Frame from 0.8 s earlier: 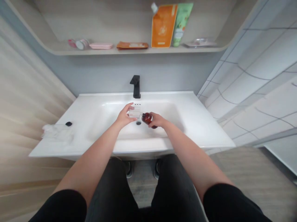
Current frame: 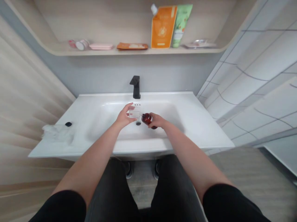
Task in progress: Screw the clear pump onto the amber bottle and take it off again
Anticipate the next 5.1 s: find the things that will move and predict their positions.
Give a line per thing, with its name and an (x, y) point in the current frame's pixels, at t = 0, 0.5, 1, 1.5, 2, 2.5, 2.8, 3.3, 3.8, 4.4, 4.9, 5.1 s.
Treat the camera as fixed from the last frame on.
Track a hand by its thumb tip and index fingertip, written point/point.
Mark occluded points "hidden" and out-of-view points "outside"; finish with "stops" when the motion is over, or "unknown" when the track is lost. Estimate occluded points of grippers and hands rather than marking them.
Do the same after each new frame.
clear bottle: (135, 114) (135, 113) (134, 113) (135, 112) (135, 111) (134, 111) (135, 111) (136, 111) (136, 109) (139, 106) (143, 102) (144, 101)
left hand: (137, 119)/(133, 105) (138, 118)/(130, 110) (137, 118)/(130, 110) (137, 118)/(130, 108) (137, 117)/(131, 106) (138, 117)/(132, 105) (137, 117)/(133, 104) (137, 118)/(133, 104) (138, 117)/(134, 103) (141, 114)/(139, 99) (145, 111)/(145, 96) (145, 110)/(146, 95)

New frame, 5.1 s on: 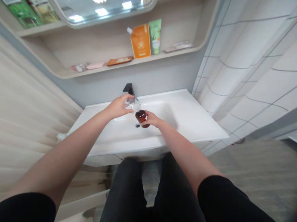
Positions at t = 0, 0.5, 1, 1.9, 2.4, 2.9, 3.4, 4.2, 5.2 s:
amber bottle: (142, 118) (143, 115) (144, 115) (144, 115) (143, 117) (144, 115) (167, 115) (194, 111) (194, 111)
clear bottle: (133, 104) (137, 100) (140, 99) (141, 99) (125, 114) (113, 125) (114, 126) (114, 125) (125, 132)
left hand: (135, 112)/(135, 99) (137, 108)/(139, 95) (139, 106)/(143, 94) (140, 107)/(142, 95) (126, 118)/(122, 108) (116, 128)/(110, 125) (117, 130)/(110, 126) (117, 128)/(111, 125) (124, 138)/(123, 126)
right hand: (141, 124)/(139, 114) (142, 121)/(141, 112) (142, 120)/(142, 111) (142, 121)/(142, 111) (141, 123)/(140, 112) (140, 121)/(144, 111) (161, 119)/(168, 109) (198, 116)/(206, 110) (125, 137)/(127, 125)

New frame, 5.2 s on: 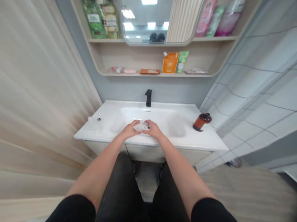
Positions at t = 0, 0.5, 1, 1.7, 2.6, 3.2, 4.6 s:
clear bottle: (142, 127) (145, 128) (144, 128) (148, 127) (145, 127) stops
clear pump: hidden (90, 128) (100, 129) (134, 121) (140, 122) stops
left hand: (141, 132)/(141, 122) (97, 127)/(92, 130) (104, 129)/(99, 130) (137, 118)/(136, 119) (141, 125)/(142, 119) (141, 127)/(143, 121) (143, 126)/(142, 123)
right hand: (141, 131)/(144, 123) (142, 133)/(144, 123) (142, 133)/(144, 124) (149, 131)/(150, 123) (143, 132)/(145, 122) stops

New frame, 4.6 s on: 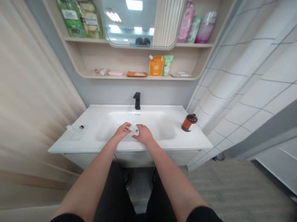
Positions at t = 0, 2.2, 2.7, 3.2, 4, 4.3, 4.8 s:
amber bottle: (188, 123) (188, 123) (188, 123) (188, 123) (188, 123) (189, 122) (153, 128)
clear bottle: (135, 131) hidden (86, 135) stops
black bottle cap: (82, 127) (82, 127) (82, 127) (89, 113) (130, 132) (131, 132) (128, 130)
left hand: (133, 131)/(132, 128) (83, 122)/(74, 118) unknown
right hand: (134, 136)/(135, 127) (134, 131)/(133, 129) (135, 132)/(134, 130) (135, 131)/(134, 130) (187, 124)/(203, 121) (182, 124)/(191, 121) (149, 132)/(153, 124)

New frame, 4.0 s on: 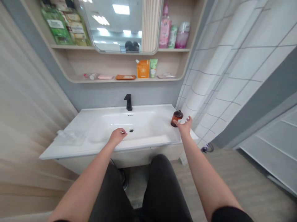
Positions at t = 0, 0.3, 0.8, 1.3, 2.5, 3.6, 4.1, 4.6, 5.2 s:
amber bottle: (176, 118) (176, 118) (144, 126) (136, 129) (135, 130) (135, 130) (141, 125) (157, 121) (175, 116)
black bottle cap: (123, 132) (123, 132) (119, 130) (125, 121) (133, 125) (134, 124) (143, 117) (160, 114) (177, 110)
left hand: (126, 134)/(125, 134) (126, 133)/(125, 134) (125, 131)/(124, 131) (127, 122)/(126, 122) (131, 123)/(130, 120) (131, 129)/(129, 126) (119, 135)/(117, 138) stops
right hand: (174, 120)/(188, 116) (170, 120)/(178, 117) (140, 131)/(144, 123) (133, 134)/(137, 127) (133, 136)/(136, 129) (133, 135)/(137, 128) (137, 128)/(143, 121) unknown

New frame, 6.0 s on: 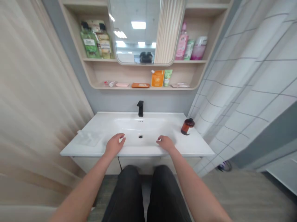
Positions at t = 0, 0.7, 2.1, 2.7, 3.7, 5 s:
clear bottle: (93, 140) (94, 141) (144, 139) stops
clear pump: hidden hidden (141, 134) (141, 134) (140, 134) (130, 127)
left hand: (123, 137)/(124, 135) (94, 135)/(90, 135) (145, 138)/(142, 134) (144, 138)/(141, 134) (145, 138)/(140, 134) (134, 129)/(133, 127)
right hand: (158, 141)/(158, 140) (158, 139)/(157, 140) (141, 146)/(143, 136) stops

